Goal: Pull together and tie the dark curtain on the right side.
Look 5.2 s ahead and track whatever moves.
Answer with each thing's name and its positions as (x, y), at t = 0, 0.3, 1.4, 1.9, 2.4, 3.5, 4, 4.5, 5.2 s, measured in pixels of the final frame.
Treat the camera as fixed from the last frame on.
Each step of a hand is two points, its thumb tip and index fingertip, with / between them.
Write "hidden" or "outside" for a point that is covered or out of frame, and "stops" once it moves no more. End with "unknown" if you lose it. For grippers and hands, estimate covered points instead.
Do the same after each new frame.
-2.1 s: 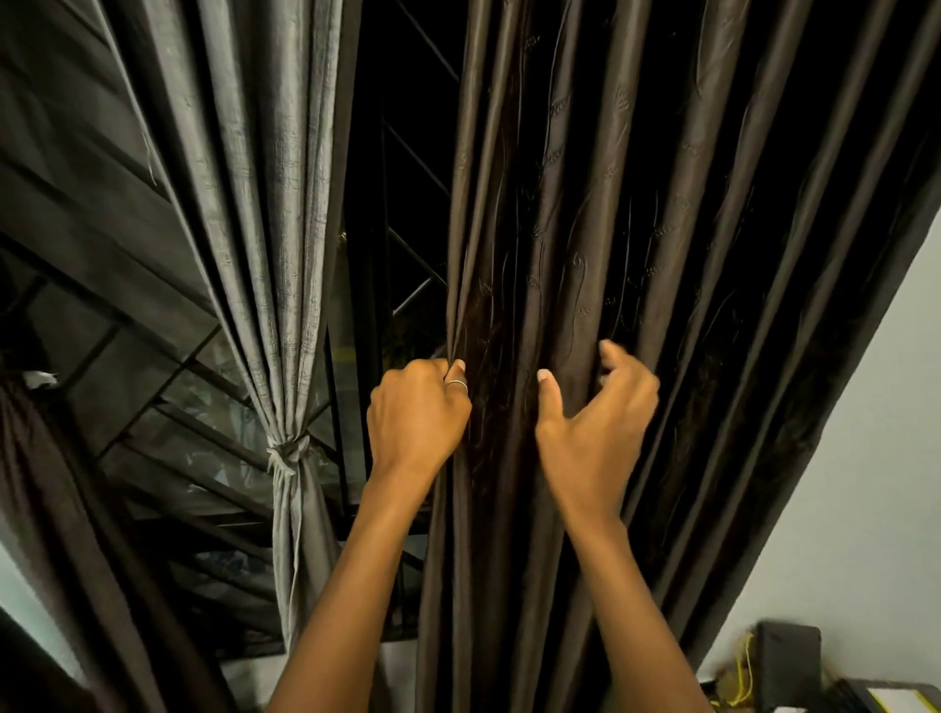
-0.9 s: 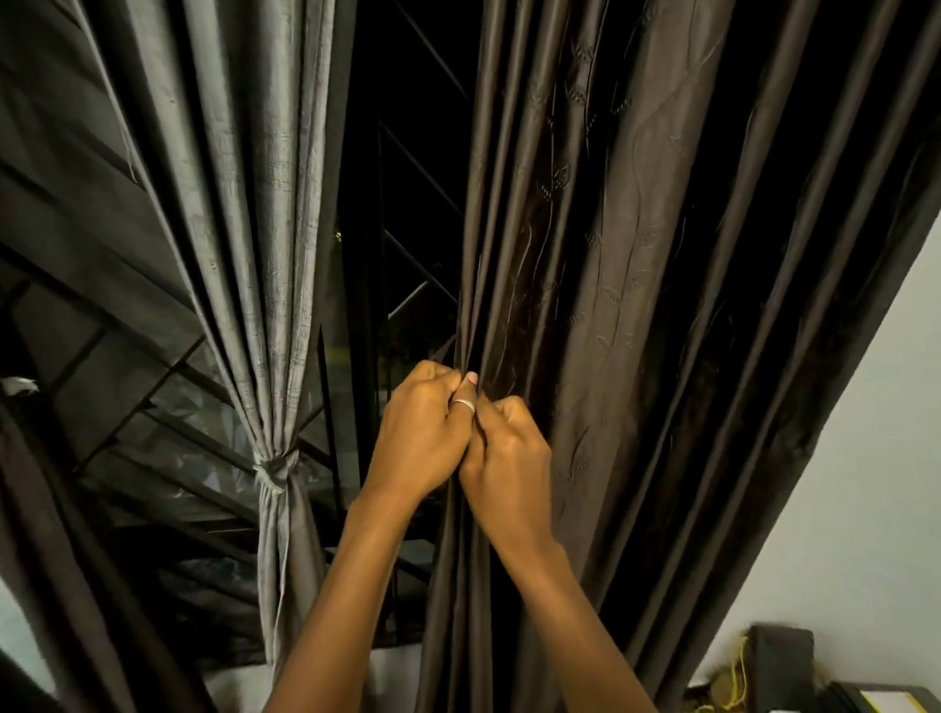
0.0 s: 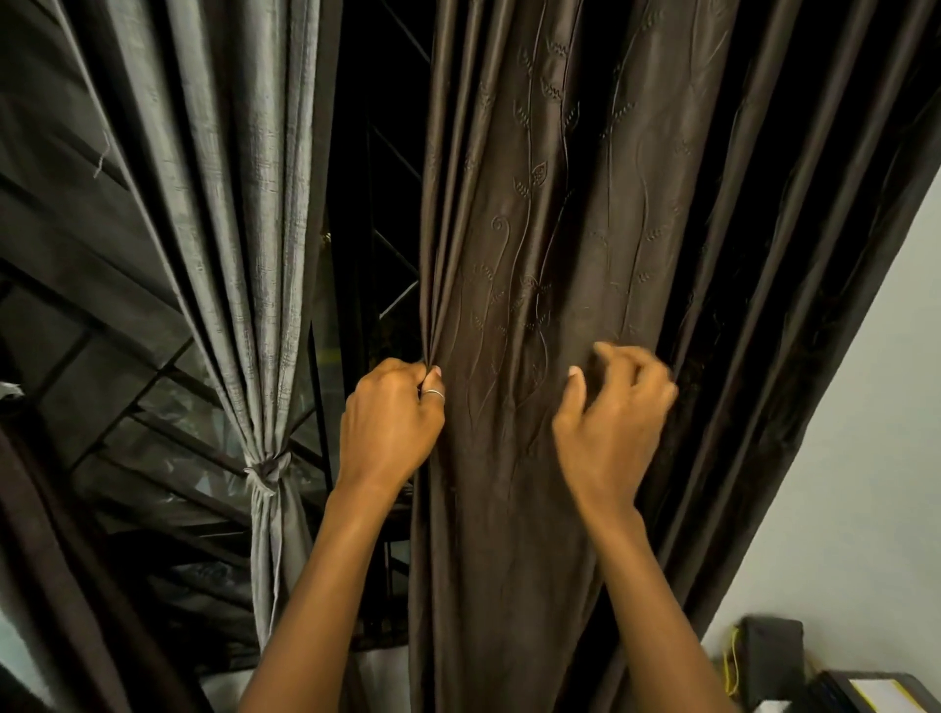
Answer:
dark brown curtain panel: (532, 353) (524, 351) (505, 352) (526, 350) (505, 340) (491, 329) (499, 339) (498, 339) (506, 339)
left hand: (433, 371)/(422, 413) (425, 368)/(413, 410) (473, 376)/(472, 420) (497, 368)/(472, 416) (476, 374)/(460, 421) (443, 370)/(425, 414) (475, 400)/(466, 364) (500, 408)/(492, 385) (488, 376)/(498, 353)
right hand: (578, 372)/(608, 349) (609, 362)/(640, 341) (483, 407)/(479, 389) (485, 426)/(479, 430) (510, 373)/(542, 339) (496, 357)/(500, 334) (498, 364)/(511, 370) (489, 367)/(490, 402) (502, 369)/(486, 353)

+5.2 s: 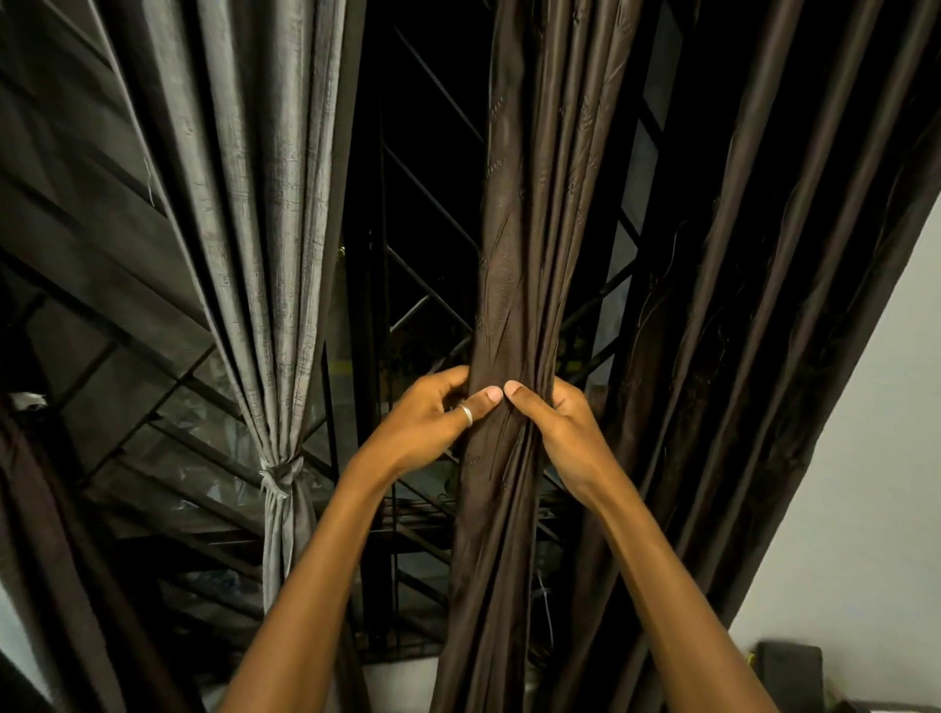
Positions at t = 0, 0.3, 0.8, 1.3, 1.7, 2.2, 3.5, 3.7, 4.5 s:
dark brown fabric tie: hidden hidden hidden hidden hidden hidden (537, 399) (530, 398) (508, 391)
left hand: (496, 388)/(505, 366) (499, 383)/(505, 353) (493, 389)/(498, 373) (465, 411)/(481, 382) (464, 376)/(485, 353) (500, 379)/(508, 361) (507, 393)/(521, 388) (515, 382)/(516, 411) (531, 389)/(505, 373)
right hand: (509, 382)/(494, 366) (510, 379)/(494, 360) (514, 379)/(496, 365) (514, 374)/(494, 359) (505, 384)/(485, 372) (499, 386)/(485, 364) (560, 386)/(554, 372) (542, 385)/(543, 391) (543, 399)/(512, 379)

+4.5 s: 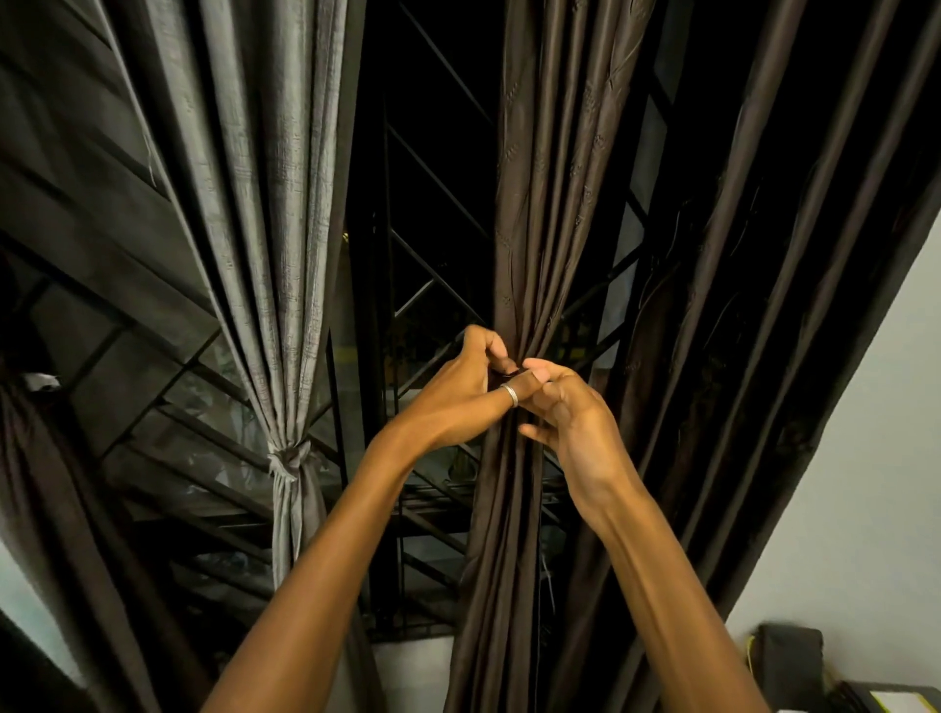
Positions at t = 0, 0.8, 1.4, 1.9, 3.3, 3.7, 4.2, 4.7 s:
dark brown curtain panel: (523, 335) (524, 328) (538, 314) (524, 311) (546, 332) (535, 332) (536, 337) (514, 337)
dark brown fabric tie: (515, 375) (522, 370) (532, 359) (519, 357) (536, 369) (525, 374) (537, 376) (515, 371)
left hand: (538, 373)/(511, 357) (517, 350)/(511, 370) (522, 353)/(527, 369) (517, 373)/(511, 380) (520, 360)/(502, 365) (516, 363)/(494, 357) (505, 373)/(489, 386) (481, 363)/(462, 378)
right hand: (550, 384)/(519, 363) (475, 407)/(495, 389) (544, 348)/(544, 346) (524, 341)/(535, 338) (516, 393)/(539, 378) (520, 383)/(522, 386) (568, 378)/(555, 382) (553, 375)/(541, 381)

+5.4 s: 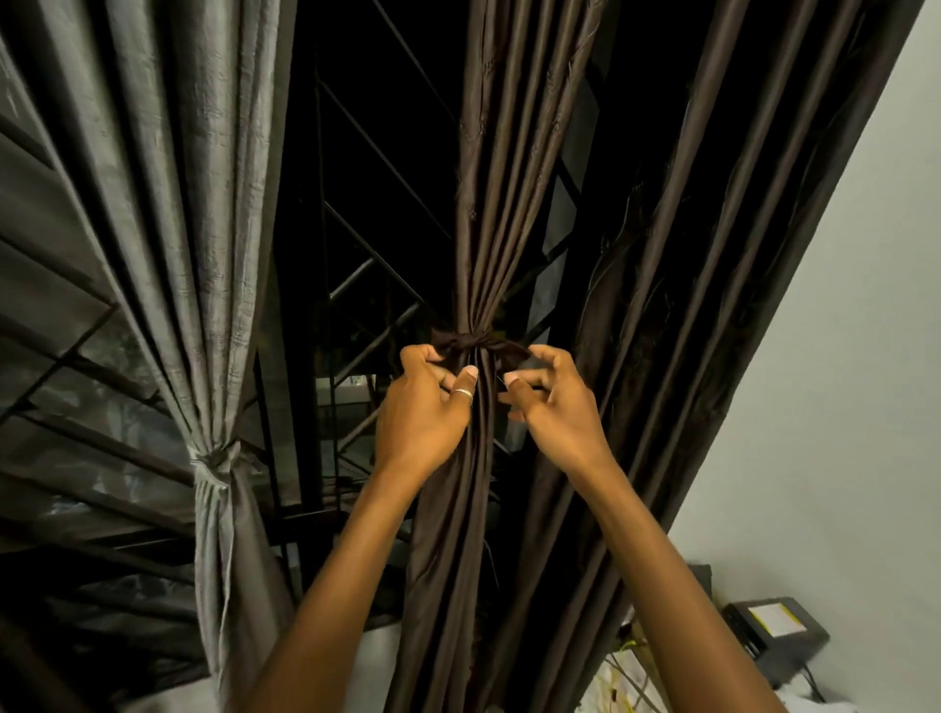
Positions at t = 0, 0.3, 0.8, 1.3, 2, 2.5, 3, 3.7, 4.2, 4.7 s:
dark brown curtain panel: (673, 331) (673, 331) (673, 331) (662, 324) (658, 312) (632, 313) (679, 319) (682, 316) (651, 319) (659, 323)
left hand: (468, 363)/(438, 355) (518, 376)/(501, 385) (598, 375)/(591, 385) (616, 310)/(584, 329) (541, 317)/(551, 357) (515, 310)/(508, 355) (598, 357)/(598, 364) (614, 341)/(613, 375) (562, 338)/(563, 380) (573, 343)/(577, 380)
right hand: (506, 374)/(528, 344) (549, 384)/(550, 366) (616, 336)/(633, 323) (579, 354)/(567, 367) (667, 337)/(716, 322) (689, 345)/(712, 368) (611, 371)/(605, 379) (607, 383)/(602, 393) (688, 354)/(701, 349) (677, 367)/(675, 370)

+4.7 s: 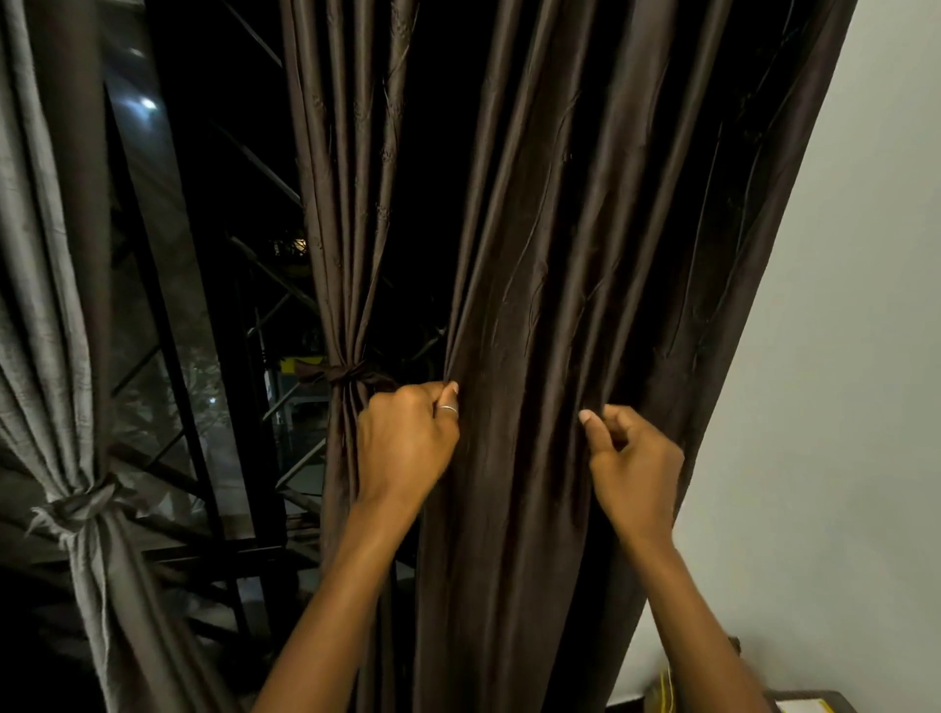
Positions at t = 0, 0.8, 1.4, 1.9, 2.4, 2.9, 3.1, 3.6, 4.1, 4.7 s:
dark brown curtain panel: (585, 360) (623, 357) (613, 360) (585, 359) (578, 363) (575, 365) (569, 360) (554, 354) (549, 353) (554, 362)
left hand: (450, 384)/(451, 427) (532, 382)/(499, 435) (483, 385)/(477, 425) (458, 380)/(450, 424) (514, 394)/(503, 441) (547, 405)/(525, 450) (539, 396)/(514, 433) (509, 394)/(508, 378) (501, 391)/(490, 428) (551, 436)/(549, 400)
right hand: (589, 413)/(593, 416) (520, 427)/(512, 438) (625, 391)/(673, 381) (672, 393)/(700, 392) (594, 419)/(617, 455) (532, 444)/(521, 451) (524, 452)/(517, 455) (555, 385)/(553, 362) (538, 396)/(547, 380) (556, 400)/(529, 421)

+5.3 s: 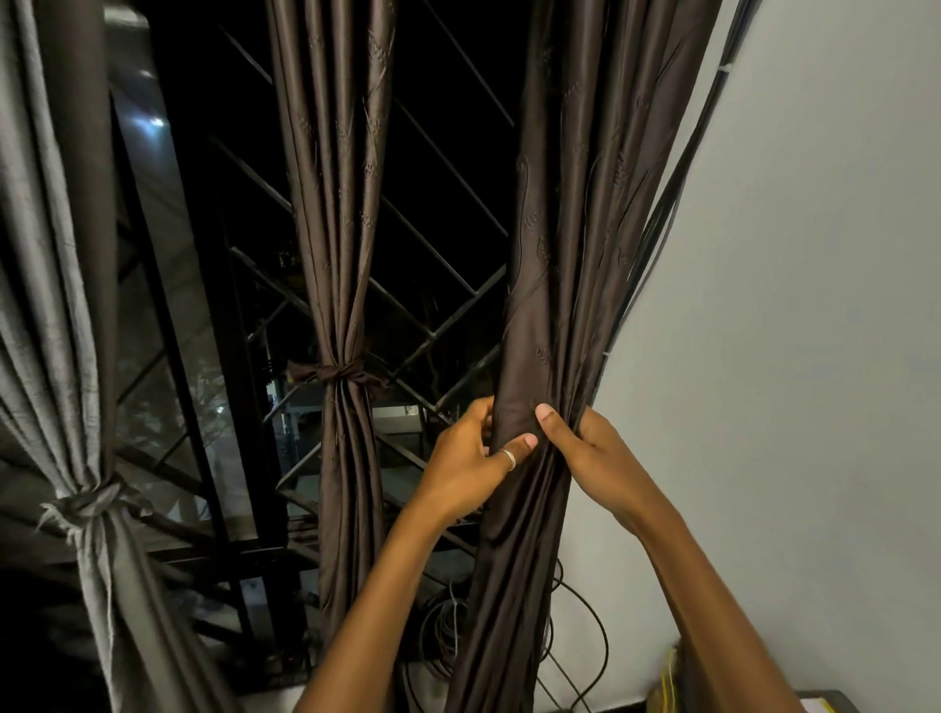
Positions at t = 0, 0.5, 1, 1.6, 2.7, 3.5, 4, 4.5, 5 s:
dark brown curtain panel: (548, 360) (552, 360) (550, 366) (547, 367) (549, 373) (540, 372) (538, 384) (535, 393) (542, 393)
dark brown fabric tie: hidden (573, 505) (594, 501) hidden (524, 453) (523, 440) (528, 463) (522, 479) (523, 471)
left hand: (533, 435)/(517, 402) (531, 437)/(532, 401) (538, 446)/(544, 415) (528, 436)/(500, 401) (515, 409)/(531, 445) (517, 423)/(517, 447) (519, 458)/(515, 480) (510, 495)/(502, 510) (512, 478)/(522, 467)
right hand: (540, 403)/(523, 397) (545, 420)/(525, 416) (538, 439)/(523, 416) (541, 422)/(557, 444) (560, 439)/(552, 426) (513, 458)/(536, 438) (536, 481)/(526, 465) (535, 486)/(528, 478) (529, 452)/(527, 450)

